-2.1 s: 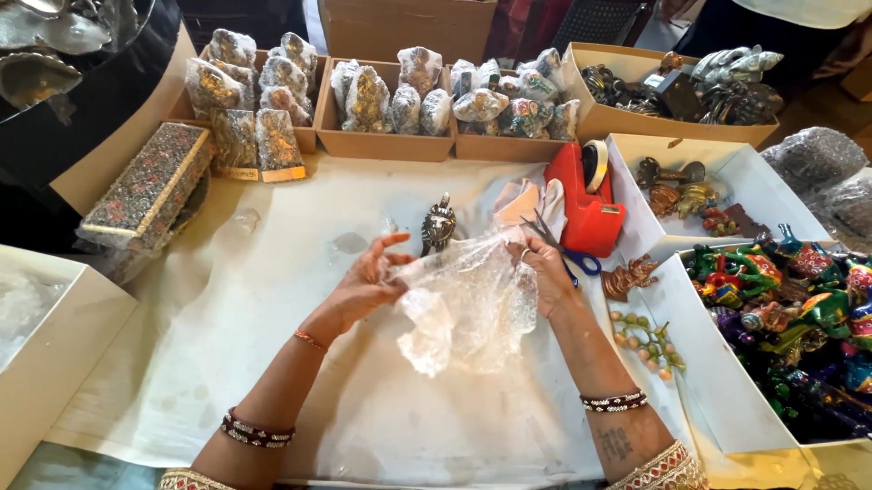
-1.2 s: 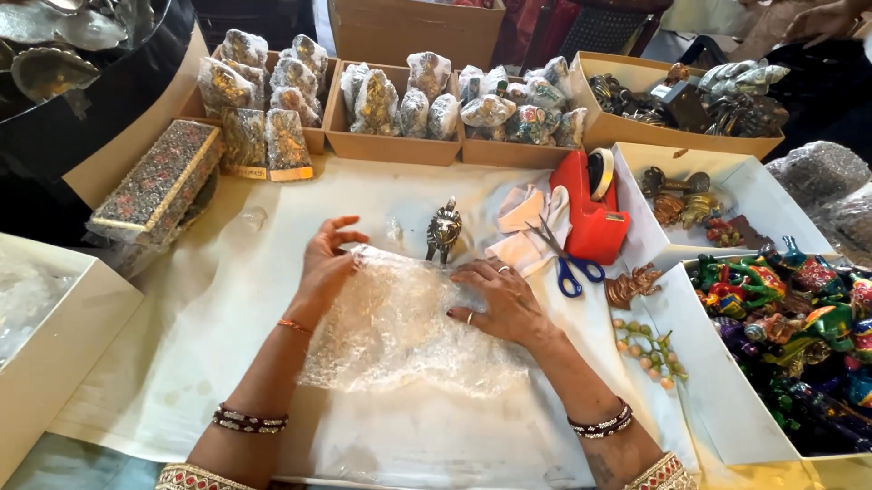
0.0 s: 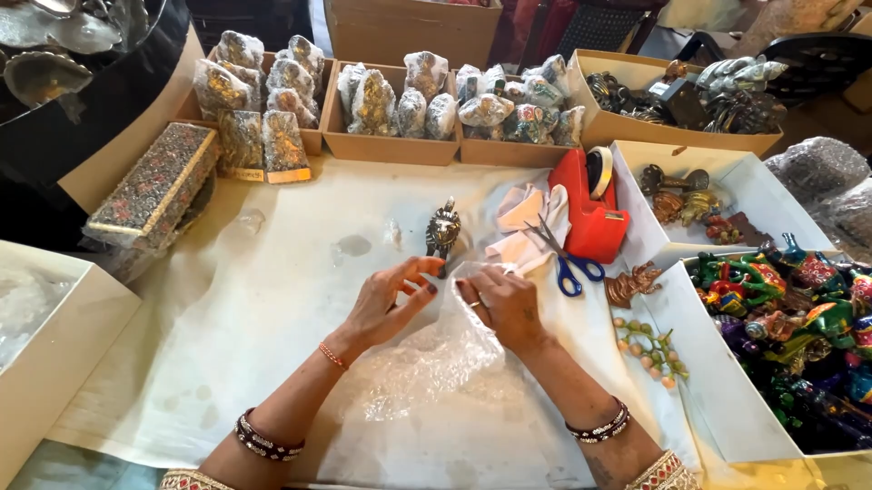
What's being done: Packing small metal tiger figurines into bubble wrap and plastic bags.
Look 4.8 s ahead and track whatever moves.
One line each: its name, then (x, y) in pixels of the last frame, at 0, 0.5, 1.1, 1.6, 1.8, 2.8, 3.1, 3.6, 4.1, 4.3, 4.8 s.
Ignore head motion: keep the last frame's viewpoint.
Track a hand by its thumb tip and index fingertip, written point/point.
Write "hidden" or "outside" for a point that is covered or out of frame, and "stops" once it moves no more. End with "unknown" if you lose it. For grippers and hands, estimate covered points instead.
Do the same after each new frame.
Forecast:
clear bubble wrap sheet: (436, 343) (441, 348) (407, 322) (406, 317) (413, 319) (431, 316) (419, 341) (423, 333) stops
left hand: (434, 286)/(440, 260) (459, 354)/(460, 265) (372, 261)/(370, 241) (300, 221)/(300, 207) (366, 253)/(371, 242) (459, 358)/(450, 339) (469, 388)/(472, 384) (423, 305)/(405, 259) (440, 324)/(424, 268) (441, 321)/(422, 271) (425, 278)/(418, 239)
right hand: (464, 281)/(474, 283) (461, 316)/(461, 266) (445, 316)/(447, 260) (441, 336)/(444, 282) (442, 354)/(439, 286) (460, 300)/(467, 277) (450, 306)/(456, 277) (445, 343)/(444, 287) (455, 318)/(460, 272) (454, 302)/(463, 265) (440, 328)/(445, 282)

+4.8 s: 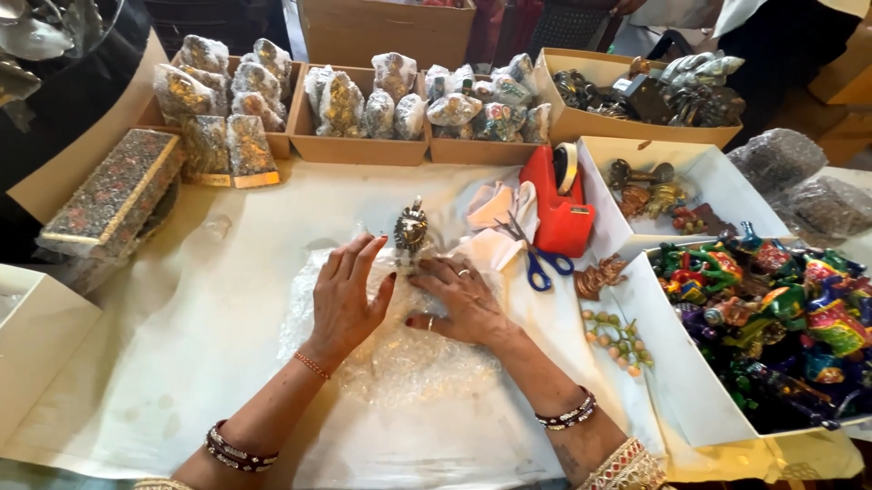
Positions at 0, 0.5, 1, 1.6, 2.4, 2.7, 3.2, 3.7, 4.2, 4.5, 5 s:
clear bubble wrap sheet: (392, 327) (392, 327) (392, 327) (392, 327) (392, 327) (392, 327) (392, 327) (398, 312) (398, 310) (401, 305) (402, 286)
metal tiger figurine: (410, 229) (410, 229) (407, 229) (391, 208) (445, 267) (444, 267) (441, 270) (480, 256) (441, 291) (441, 287) (471, 268)
left hand: (390, 275)/(381, 236) (433, 244)/(414, 192) (427, 243)/(400, 211) (420, 219)/(379, 186) (454, 292)/(458, 250) (446, 297)/(448, 250) (415, 304)/(425, 269) (432, 289)/(405, 229) (411, 247)/(409, 220) (404, 249)/(403, 226) (399, 311)/(392, 268)
right hand: (410, 325)/(414, 279) (410, 327)/(412, 273) (409, 322)/(414, 276) (412, 319)/(415, 271) (480, 243)/(454, 247) (444, 273)/(453, 240) (443, 273)/(458, 248) (493, 240)/(498, 233) (436, 273)/(447, 275) (439, 265)/(450, 278) (482, 242)/(481, 243)

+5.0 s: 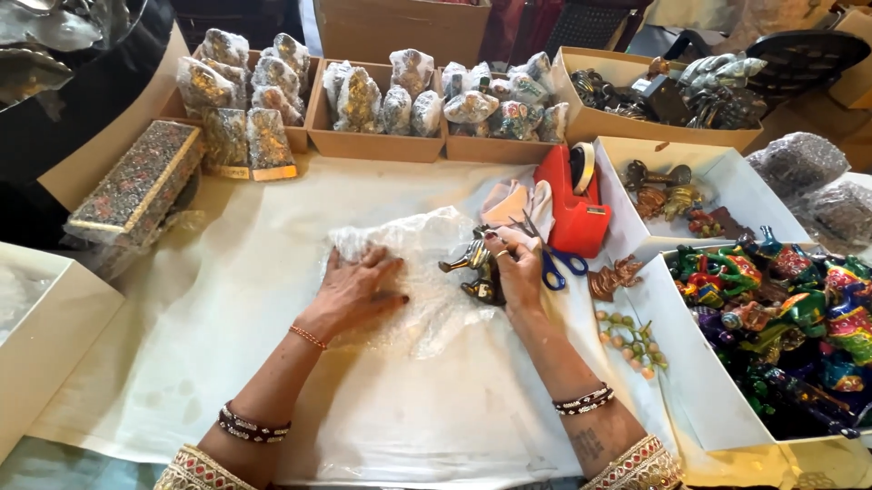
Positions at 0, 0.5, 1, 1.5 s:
clear bubble wrap sheet: (409, 282) (415, 292) (438, 316) (447, 318)
metal tiger figurine: (478, 267) (487, 263) (466, 306) (462, 303)
left hand: (405, 307)/(400, 264) (461, 351)/(466, 339) (477, 387)/(464, 382) (419, 276)/(418, 273)
right hand: (490, 240)/(489, 242) (504, 237)/(499, 236) (452, 277)/(465, 290) (455, 269)/(473, 265)

